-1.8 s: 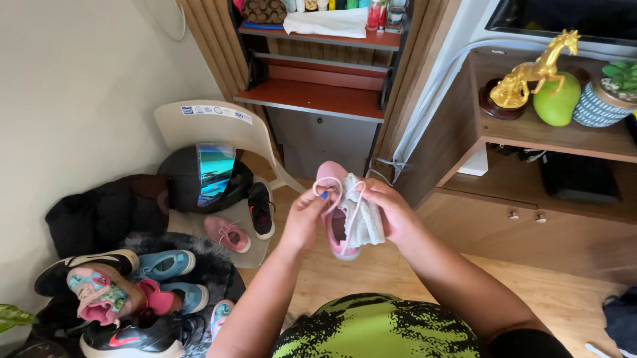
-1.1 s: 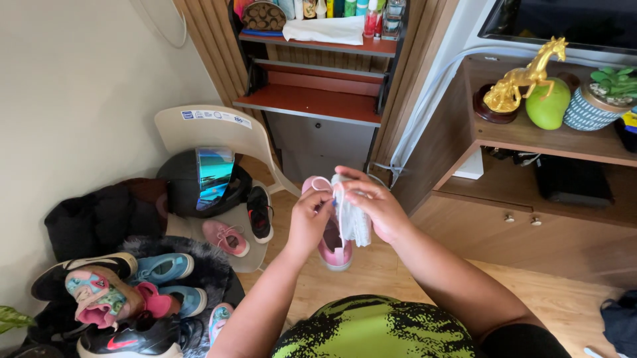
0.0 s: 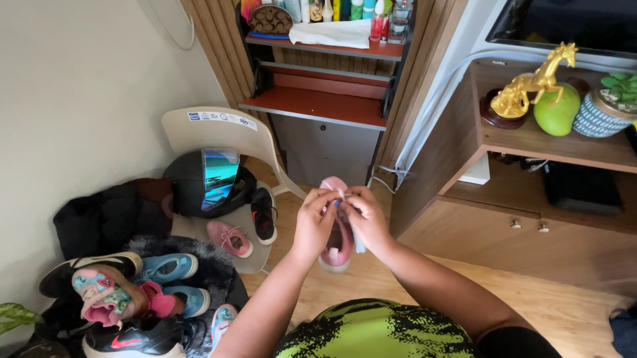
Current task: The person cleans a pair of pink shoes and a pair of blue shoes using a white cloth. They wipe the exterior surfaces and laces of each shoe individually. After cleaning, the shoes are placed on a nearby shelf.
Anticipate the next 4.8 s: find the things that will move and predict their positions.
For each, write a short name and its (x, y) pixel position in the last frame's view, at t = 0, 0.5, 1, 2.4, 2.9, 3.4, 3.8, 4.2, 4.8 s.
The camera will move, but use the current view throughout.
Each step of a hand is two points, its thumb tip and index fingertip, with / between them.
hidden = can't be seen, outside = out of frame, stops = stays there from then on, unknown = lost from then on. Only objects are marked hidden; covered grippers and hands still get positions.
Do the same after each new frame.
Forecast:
pink lace-up sneaker: (336, 227) (325, 226) (318, 231) (350, 237) (313, 227) (325, 250) (293, 235) (326, 239) (327, 243)
white cleaning cloth: (356, 237) (341, 218) (350, 219) (352, 204) (376, 240) (337, 233) (332, 231) (345, 234) (356, 241)
left hand: (336, 204)/(343, 197) (312, 202)/(322, 190) (276, 200)/(249, 178) (337, 213)/(349, 202) (317, 200)/(323, 185) (318, 215)/(326, 189) (313, 204)/(314, 185) (324, 205)/(327, 178) (335, 208)/(340, 190)
right hand: (339, 204)/(339, 205) (331, 214)/(329, 212) (353, 193)/(346, 192) (336, 178)/(333, 177) (352, 224)/(352, 212) (321, 219)/(319, 200) (315, 212)/(317, 184) (329, 214)/(327, 189) (335, 214)/(329, 199)

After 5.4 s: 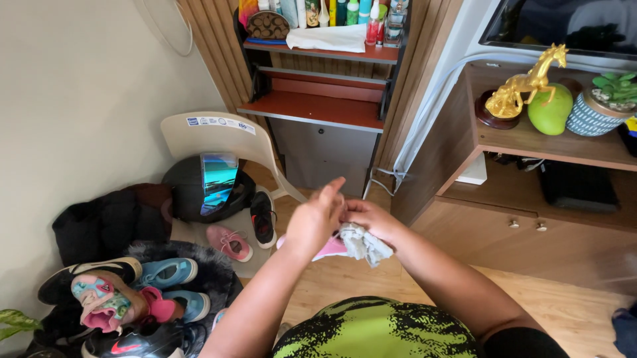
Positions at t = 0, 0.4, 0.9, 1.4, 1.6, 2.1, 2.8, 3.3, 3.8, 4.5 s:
pink lace-up sneaker: (326, 246) (339, 248) (342, 245) (334, 253) (340, 257) (317, 198) (323, 229) (315, 235) (318, 206) (336, 207)
white cleaning cloth: (363, 244) (367, 241) (375, 239) (383, 245) (381, 246) (398, 212) (416, 237) (336, 236) (342, 227) (367, 223)
left hand: (339, 208)/(341, 181) (333, 210)/(331, 195) (339, 208)/(345, 209) (350, 232)/(355, 191) (350, 220)/(368, 206) (294, 188)/(294, 192) (303, 214)/(308, 223) (314, 214)/(314, 222) (300, 202)/(300, 207) (308, 205)/(314, 215)
right hand: (342, 220)/(340, 220) (348, 208)/(346, 211) (355, 210)/(353, 208) (354, 210)/(352, 210) (355, 213)/(350, 210) (402, 184)/(390, 180) (400, 216)/(392, 220) (324, 222)/(318, 214) (340, 205)/(335, 200) (353, 190)/(347, 188)

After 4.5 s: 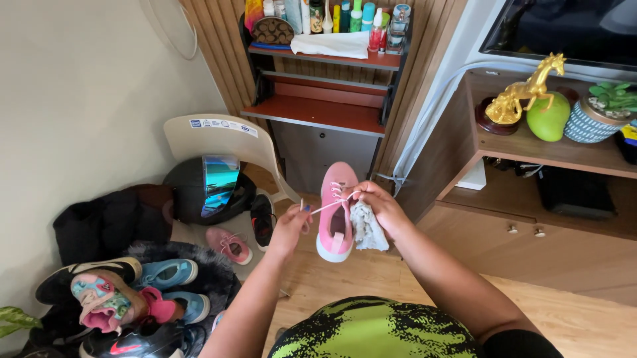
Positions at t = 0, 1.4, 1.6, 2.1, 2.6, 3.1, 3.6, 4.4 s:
pink lace-up sneaker: (336, 211) (335, 227) (339, 227) (338, 226) (338, 231) (332, 256) (332, 258) (344, 243)
white cleaning cloth: (367, 227) (365, 242) (368, 238) (368, 238) (366, 244) (363, 253) (363, 254) (371, 244)
left hand: (308, 209)/(313, 219) (326, 200)/(328, 215) (328, 205)/(333, 212) (326, 204)/(334, 205) (334, 213)/(342, 201) (333, 221)/(324, 205) (336, 228)/(340, 212) (346, 226)/(350, 223)
right hand: (353, 195)/(347, 192) (351, 208)/(346, 209) (354, 205)/(351, 206) (356, 207)/(352, 204) (348, 217)/(344, 211) (344, 231)/(336, 196) (343, 231)/(341, 222) (351, 218)/(351, 212)

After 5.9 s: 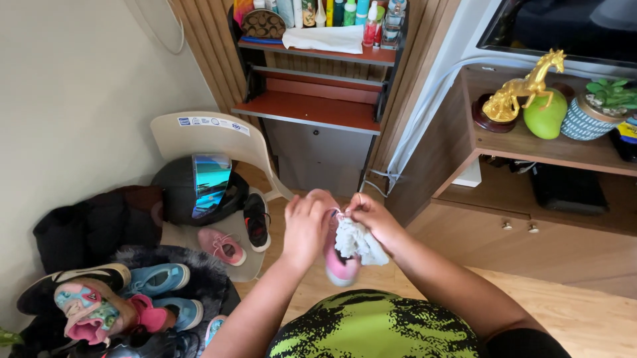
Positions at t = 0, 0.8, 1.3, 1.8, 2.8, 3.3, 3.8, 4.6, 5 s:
pink lace-up sneaker: (333, 237) (335, 184) (309, 212) (321, 192) (327, 202) (328, 199) (301, 201) (271, 204) (249, 207)
white cleaning cloth: (358, 242) (375, 206) (352, 260) (359, 238) (349, 179) (343, 148) (319, 188) (304, 250) (274, 206)
left hand: (336, 211)/(330, 207) (295, 165)/(299, 168) (319, 184)/(319, 188) (340, 224)/(312, 184) (326, 235)/(307, 198) (331, 230)/(309, 195) (291, 222)/(289, 208) (290, 263)/(273, 246) (271, 255)/(266, 254)
right hand: (346, 217)/(344, 212) (367, 179)/(366, 175) (335, 224)/(331, 232) (334, 210)/(337, 193) (340, 173)/(329, 174) (353, 157)/(344, 135) (330, 202)/(317, 177) (275, 238)/(287, 202) (272, 228)/(267, 204)

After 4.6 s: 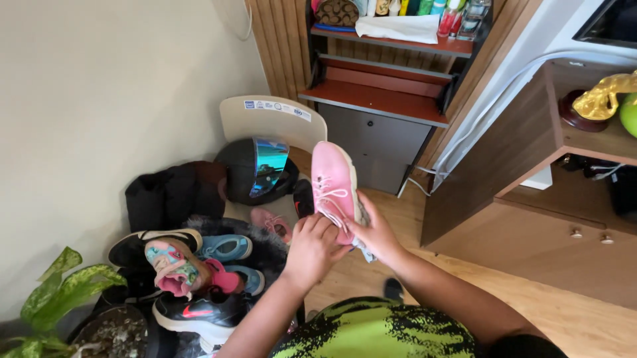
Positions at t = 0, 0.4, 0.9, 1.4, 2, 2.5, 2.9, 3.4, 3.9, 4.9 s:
pink lace-up sneaker: (335, 191) (316, 191) (304, 209) (315, 213) (286, 225) (295, 215) (296, 218) (299, 207) (301, 211) (302, 210)
white cleaning cloth: (365, 239) (340, 192) (345, 207) (320, 204) (285, 198) (316, 183) (311, 180) (300, 205) (308, 206) (294, 236)
left hand: (353, 250)/(338, 232) (335, 241)/(330, 239) (288, 212)/(298, 204) (345, 251)/(325, 239) (302, 246)/(299, 227) (284, 231)/(289, 233) (294, 233)/(302, 232) (277, 227)/(300, 220) (271, 225)/(296, 225) (279, 232)/(302, 225)
right hand: (338, 224)/(349, 191) (336, 214)/(335, 190) (344, 220)/(341, 200) (320, 218)/(321, 196) (276, 239)/(276, 209) (323, 194)/(313, 178) (317, 187)/(299, 178) (292, 227)/(293, 214) (307, 215)/(304, 201) (293, 241)/(281, 237)

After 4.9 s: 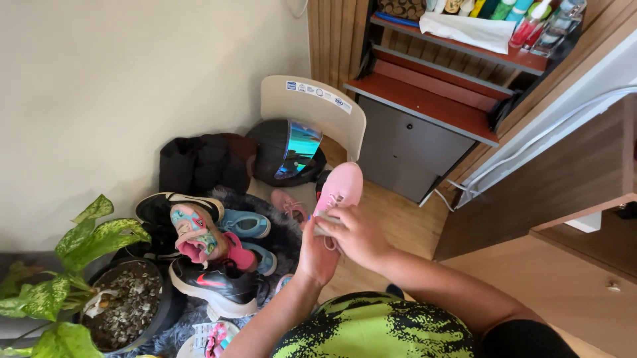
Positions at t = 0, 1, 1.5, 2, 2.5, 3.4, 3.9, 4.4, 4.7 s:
pink lace-up sneaker: (336, 199) (349, 216) (373, 194) (384, 169) (388, 168) (382, 182) (373, 209) (358, 261) (352, 270)
white cleaning cloth: (326, 223) (357, 191) (365, 190) (385, 183) (396, 156) (409, 170) (403, 199) (376, 241) (372, 304)
left hand: (310, 217)/(334, 213) (330, 220)/(355, 222) (356, 202)/(378, 201) (363, 184)/(386, 180) (364, 177)/(387, 176) (382, 203)/(386, 206) (365, 264)/(367, 248) (358, 320)/(349, 309) (357, 328)/(346, 318)
right hand: (324, 227)/(314, 221) (368, 200)/(356, 183) (379, 198)/(361, 184) (390, 190)/(379, 183) (388, 154)/(383, 157) (390, 168)/(406, 147) (382, 190)/(403, 169) (361, 256)/(386, 220) (367, 312)/(369, 273)

